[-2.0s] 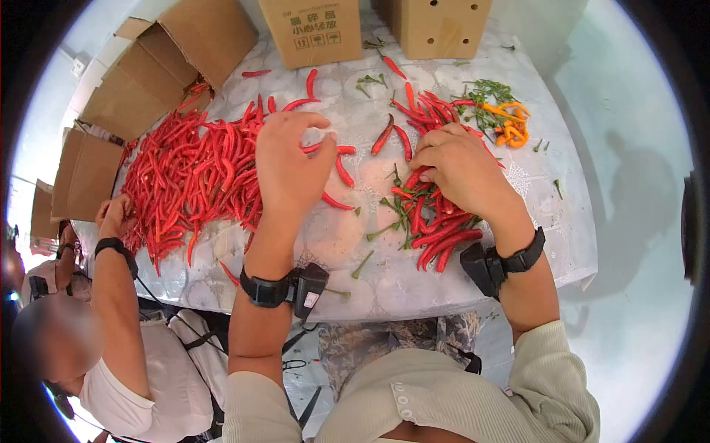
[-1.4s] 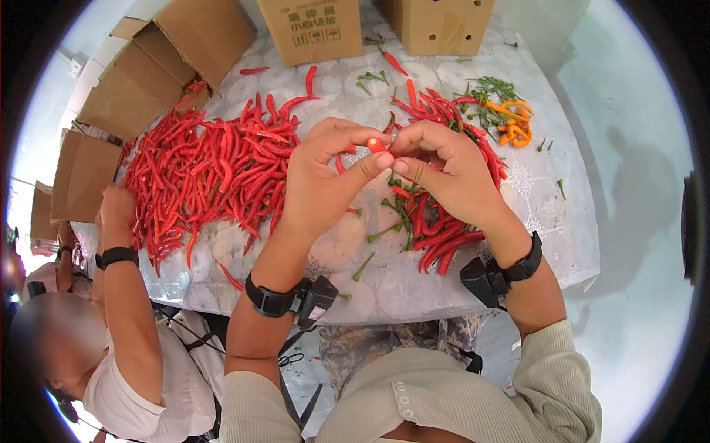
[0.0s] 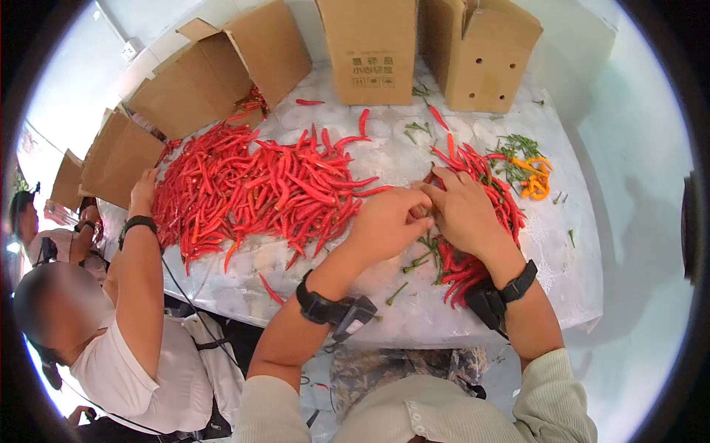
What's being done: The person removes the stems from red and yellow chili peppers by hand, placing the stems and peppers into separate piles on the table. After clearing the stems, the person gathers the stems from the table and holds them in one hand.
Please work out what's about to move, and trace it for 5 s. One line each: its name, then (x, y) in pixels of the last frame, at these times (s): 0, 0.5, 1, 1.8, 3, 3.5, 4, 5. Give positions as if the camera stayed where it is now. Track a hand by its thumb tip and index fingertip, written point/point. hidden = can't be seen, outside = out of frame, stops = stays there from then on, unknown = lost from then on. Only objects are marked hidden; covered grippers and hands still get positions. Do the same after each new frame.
orange-red chili pepper: hidden hidden (392, 169) (365, 159) hidden hidden hidden hidden
dark red chili pepper: hidden hidden hidden (436, 225) hidden hidden (376, 161) (376, 161)
long curved red chili pepper: hidden hidden hidden hidden (438, 183) (423, 178) (417, 187) hidden
left hand: (427, 222)/(426, 203) (426, 211)/(421, 207) (404, 181)/(403, 184) (411, 209)/(409, 197) (414, 191)/(410, 178) (401, 180)/(395, 174) (415, 201)/(413, 188) (426, 194)/(430, 187)
right hand: (437, 207)/(428, 188) (449, 197)/(447, 189) (436, 210)/(438, 194) (458, 240)/(448, 229) (457, 192)/(454, 182) (450, 202)/(450, 184) (460, 189)/(460, 177) (442, 208)/(441, 193)

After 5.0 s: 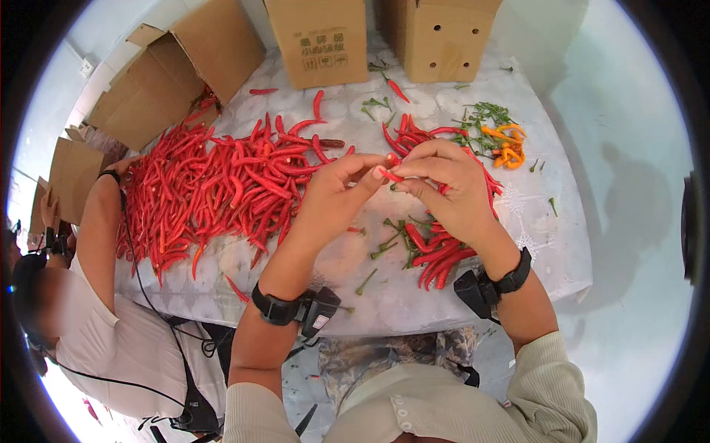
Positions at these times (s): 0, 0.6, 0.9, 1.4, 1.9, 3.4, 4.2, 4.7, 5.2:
red chili pepper: (389, 174) (289, 136) hidden hidden hidden hidden hidden hidden hidden
red chili pepper: hidden hidden hidden hidden (392, 178) (378, 204) hidden hidden hidden
brownish-red chili pepper: hidden hidden hidden hidden hidden hidden (452, 147) (376, 180) (373, 181)
left hand: (384, 173)/(389, 164) (292, 137)/(276, 134) (359, 161)/(350, 148) (372, 161)/(365, 147) (393, 185)/(391, 172) (395, 198)/(397, 192) (286, 144)/(269, 127) (390, 183)/(388, 167) (392, 189)/(391, 176)
right hand: (404, 186)/(400, 170) (433, 157)/(444, 152) (435, 156)/(444, 153) (429, 151)/(433, 138) (407, 183)/(411, 170) (407, 187)/(408, 189) (443, 148)/(450, 146) (400, 186)/(399, 172) (404, 187)/(408, 175)

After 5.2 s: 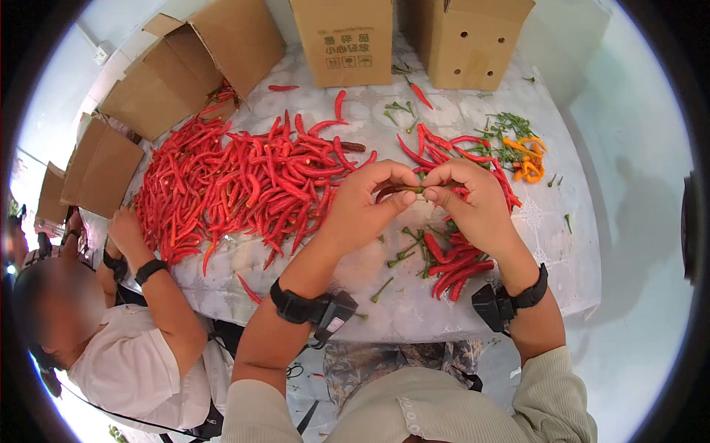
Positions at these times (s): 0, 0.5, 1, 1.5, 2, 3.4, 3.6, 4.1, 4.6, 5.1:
brownish-red chili pepper: (395, 189) (404, 195) (330, 189) (262, 185) stops
short red chili pepper: hidden hidden hidden hidden (426, 196) (390, 218) stops
red chili pepper with thick stem: hidden hidden hidden hidden hidden (472, 172) (469, 174) (421, 183) (399, 186) (413, 194)
left hand: (415, 199)/(414, 186) (416, 203)/(414, 191) (277, 139)/(243, 125) (390, 168)/(388, 157) (424, 197)/(425, 191) (393, 175)/(389, 170) (399, 180)/(396, 176) (409, 177)/(416, 171) (416, 190)/(415, 178) (421, 202)/(423, 185)
right hand: (427, 198)/(432, 186) (430, 192)/(432, 187) (501, 154)/(499, 142) (472, 161)/(467, 149) (428, 202)/(432, 187) (462, 172)/(473, 168) (459, 175)/(469, 168) (440, 178)/(434, 170) (431, 187)/(432, 179) (431, 185)/(433, 184)

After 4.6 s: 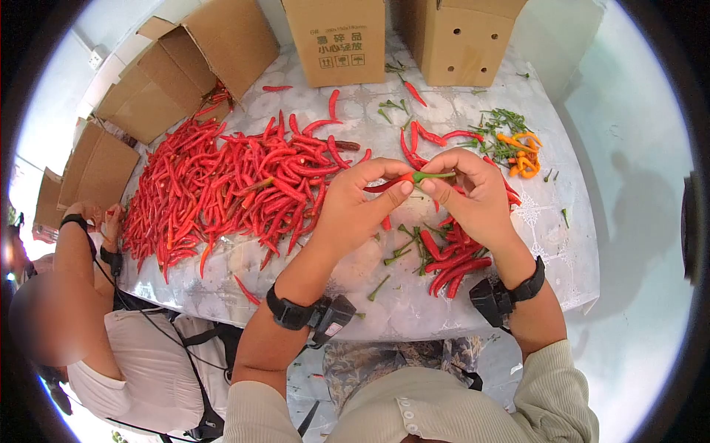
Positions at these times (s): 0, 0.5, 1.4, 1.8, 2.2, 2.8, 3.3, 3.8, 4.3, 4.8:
red chili pepper with thick stem: (393, 183) (407, 191) (284, 146) hidden hidden hidden hidden hidden hidden hidden
tapered red chili pepper: (414, 93) (414, 93) (414, 93) (414, 93) (414, 93) (414, 93) (411, 100) (402, 164) (420, 189) (419, 200)
left hand: (411, 187)/(409, 175) (416, 198)/(417, 182) (294, 147)/(283, 131) (336, 157)/(328, 142) (346, 157)/(341, 149) (355, 162)/(349, 152) (378, 173)/(376, 162) (403, 174)/(399, 155) (418, 198)/(418, 184) (426, 208)/(423, 199)
right hand: (425, 183)/(426, 175) (425, 181)/(427, 180) (509, 135)/(515, 124) (469, 140)/(465, 130) (428, 128)/(432, 119) (419, 149)/(422, 144) (429, 112)/(424, 105) (409, 213)/(411, 202) (430, 179)/(430, 183) (430, 187)/(436, 198)

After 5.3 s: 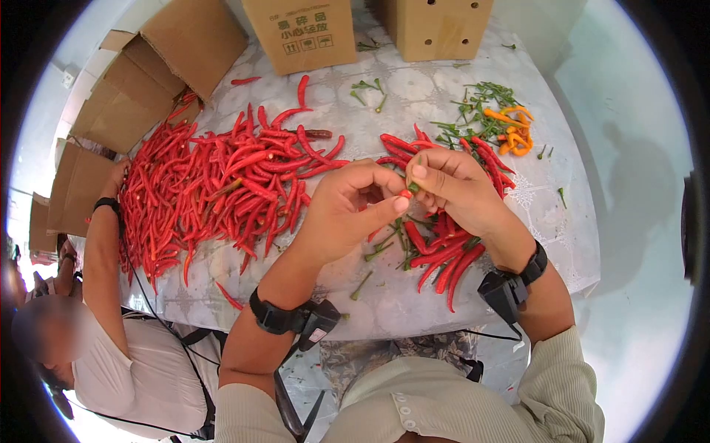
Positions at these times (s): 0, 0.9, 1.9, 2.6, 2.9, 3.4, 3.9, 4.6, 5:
tapered red chili pepper: (402, 196) (211, 147) hidden hidden hidden hidden hidden hidden hidden
red chili pepper: hidden hidden (389, 181) (394, 186) (401, 193) (392, 192) hidden hidden hidden
straight red chili pepper: hidden hidden (489, 151) (489, 151) (489, 151) (486, 146) (483, 142) (392, 158) (328, 141)
left hand: (405, 204)/(401, 193) (226, 136)/(207, 131) (392, 184)/(392, 174) (396, 196)/(397, 186) (399, 203)/(400, 191) (393, 203)/(394, 190) (246, 138)/(223, 129) (383, 175)/(380, 155) (339, 151)/(330, 145)
right hand: (412, 166)/(415, 186) (467, 128)/(469, 121) (404, 191)/(410, 170) (410, 189)/(413, 178) (416, 194)/(415, 185) (435, 148)/(433, 149) (491, 153)/(501, 155) (414, 169)/(413, 150) (466, 153)/(476, 143)

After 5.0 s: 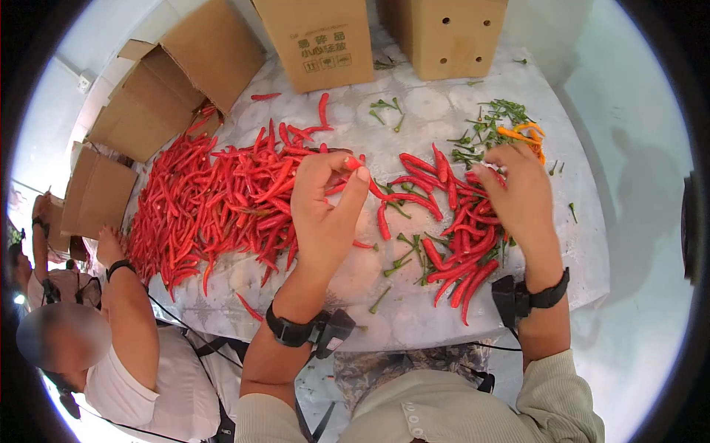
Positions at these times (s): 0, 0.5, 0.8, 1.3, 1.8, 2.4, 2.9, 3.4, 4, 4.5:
slender red chili pepper: hidden (491, 171) (474, 162) (391, 170) hidden hidden hidden hidden hidden hidden
long red chili pepper: hidden hidden hidden hidden (455, 185) (394, 194) hidden hidden hidden hidden
red chili pepper: hidden hidden hidden hidden hidden hidden hidden (436, 179) (409, 181) (293, 149)
left hand: (362, 172)/(354, 166) (260, 163)/(245, 159) (349, 166)/(335, 150) (386, 190)/(374, 180) (335, 172)/(318, 143) (397, 184)/(408, 187) (261, 155)/(241, 144) (393, 205)/(389, 189) (404, 196)/(391, 166) (290, 164)/(280, 144)
right hand: (481, 173)/(490, 162) (500, 175)/(498, 162) (479, 159)/(475, 140) (436, 185)/(445, 170) (460, 180)/(464, 172) (424, 220)/(424, 206) (441, 188)/(438, 165) (448, 187)/(443, 174) (438, 188)/(430, 178) (422, 183)/(424, 158)

